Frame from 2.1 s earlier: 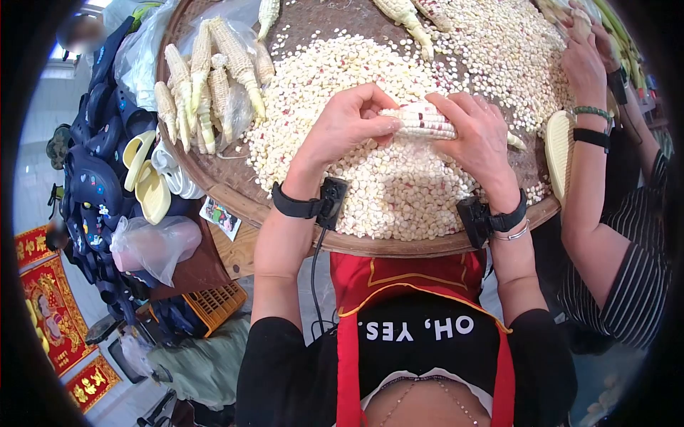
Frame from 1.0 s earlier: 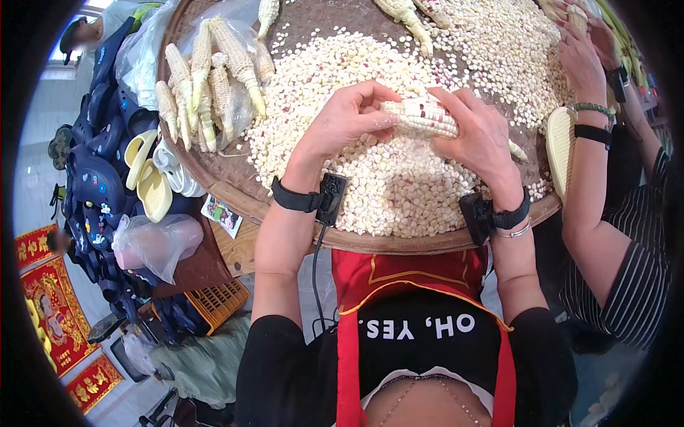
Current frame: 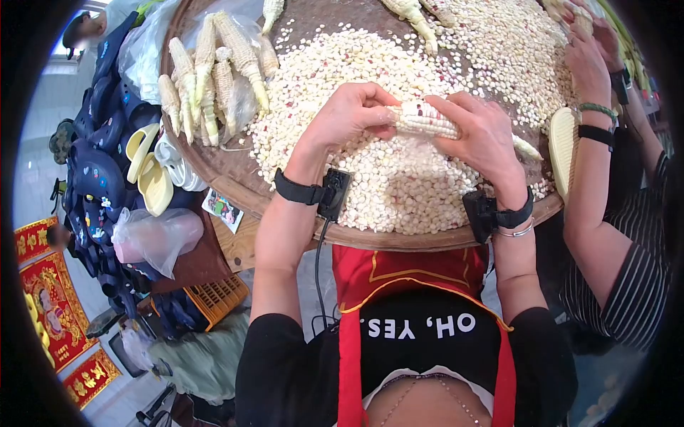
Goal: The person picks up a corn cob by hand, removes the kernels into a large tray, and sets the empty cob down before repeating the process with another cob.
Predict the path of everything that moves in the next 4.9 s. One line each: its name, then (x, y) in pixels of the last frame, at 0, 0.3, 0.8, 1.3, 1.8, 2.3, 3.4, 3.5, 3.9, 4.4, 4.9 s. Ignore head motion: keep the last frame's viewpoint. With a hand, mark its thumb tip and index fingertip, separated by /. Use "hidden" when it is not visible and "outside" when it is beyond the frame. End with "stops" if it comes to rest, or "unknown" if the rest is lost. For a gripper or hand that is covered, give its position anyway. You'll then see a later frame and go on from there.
left hand: (391, 113)/(397, 108) (383, 108)/(397, 103) (400, 114)/(398, 106) (389, 106)/(397, 100) (394, 102)/(400, 98) (401, 114)/(401, 106) (404, 118)/(400, 107) (405, 119)/(401, 109) (394, 110)/(398, 105) (404, 114)/(403, 103) (400, 115)/(398, 107)
right hand: (443, 136)/(431, 101) (443, 136)/(434, 100) (441, 135)/(431, 98) (442, 136)/(433, 99) (429, 138)/(431, 98) (433, 136)/(430, 99) (432, 140)/(429, 104) (432, 139)/(429, 102) (434, 140)/(430, 102) (432, 135)/(433, 100) (427, 140)/(428, 104)

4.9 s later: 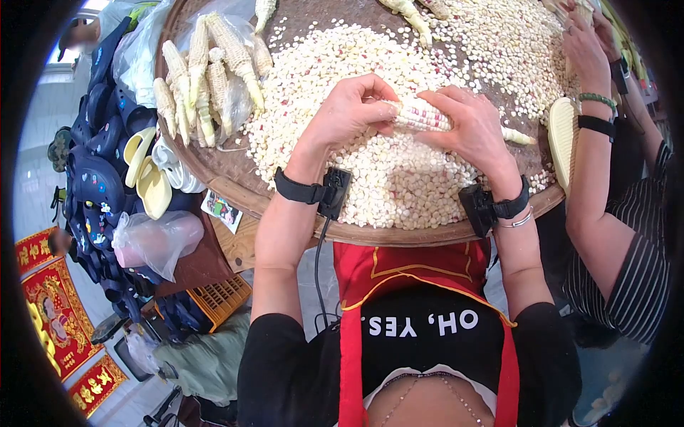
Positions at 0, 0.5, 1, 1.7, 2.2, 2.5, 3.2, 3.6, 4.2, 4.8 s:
left hand: (396, 109)/(394, 101) (396, 112)/(394, 106) (398, 118)/(396, 111) (388, 95)/(393, 86) (397, 109)/(399, 98) (395, 110)/(397, 102) (384, 100)/(393, 101) (397, 111)/(403, 97) (397, 114)/(399, 104) (395, 117)/(399, 110)

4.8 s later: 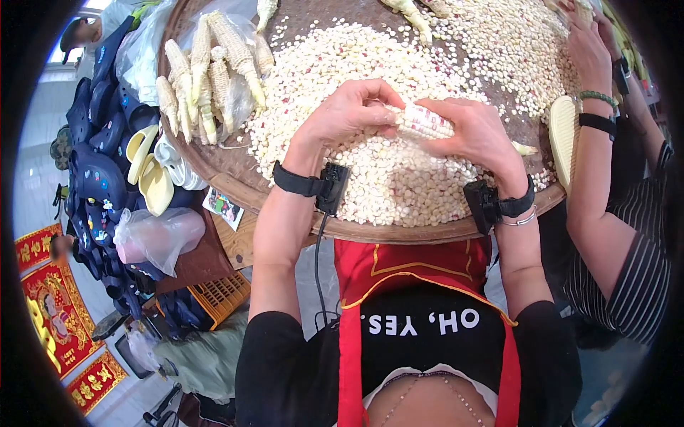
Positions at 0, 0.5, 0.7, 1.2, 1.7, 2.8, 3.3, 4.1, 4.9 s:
white corn cob with purple-speckled kernels: (430, 122) (431, 115) (428, 115) (428, 108) (427, 111) (430, 114) (428, 113) (430, 108) (427, 102)
left hand: (395, 114)/(399, 108) (398, 111)/(406, 97) (396, 111)/(402, 98) (388, 96)/(398, 74) (401, 114)/(409, 94) (401, 113)/(411, 96) (397, 112)/(407, 95) (398, 107)/(407, 89) (396, 99)/(399, 82)
right hand: (428, 140)/(422, 104) (427, 133)/(427, 96) (425, 136)/(425, 98) (428, 125)/(425, 93) (427, 133)/(423, 88) (430, 133)/(423, 90) (430, 135)/(424, 96) (428, 130)/(428, 92) (430, 128)/(432, 86)

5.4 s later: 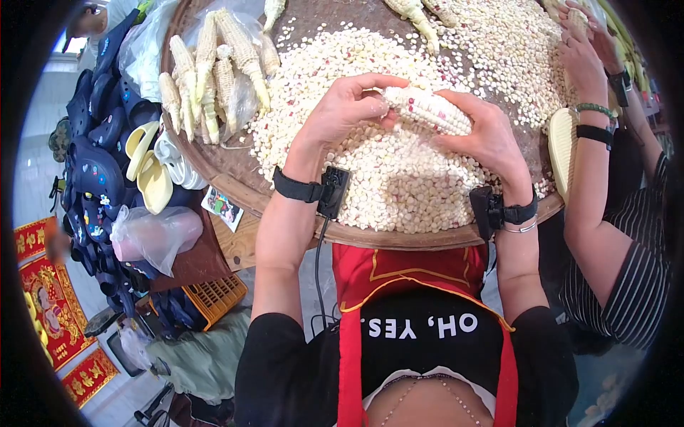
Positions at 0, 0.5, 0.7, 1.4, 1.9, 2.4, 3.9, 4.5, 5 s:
white corn cob with purple-speckled kernels: (436, 110) (431, 112) (430, 113) (428, 114) (427, 114) (428, 119) stops
left hand: (390, 105)/(405, 88) (400, 106)/(404, 90) (400, 109)/(405, 94) (401, 107)/(406, 94) (396, 107)/(405, 93) (403, 107)/(407, 97) (403, 109)/(406, 94) (401, 113)/(405, 100) (398, 113)/(406, 102)
right hand: (435, 140)/(439, 96) (434, 137)/(434, 96) (433, 135)/(433, 96) (432, 137)/(433, 99) (430, 136)/(432, 100) (430, 137)/(432, 100) (426, 132)/(430, 98) (423, 135)/(427, 100) (423, 140)/(426, 103)

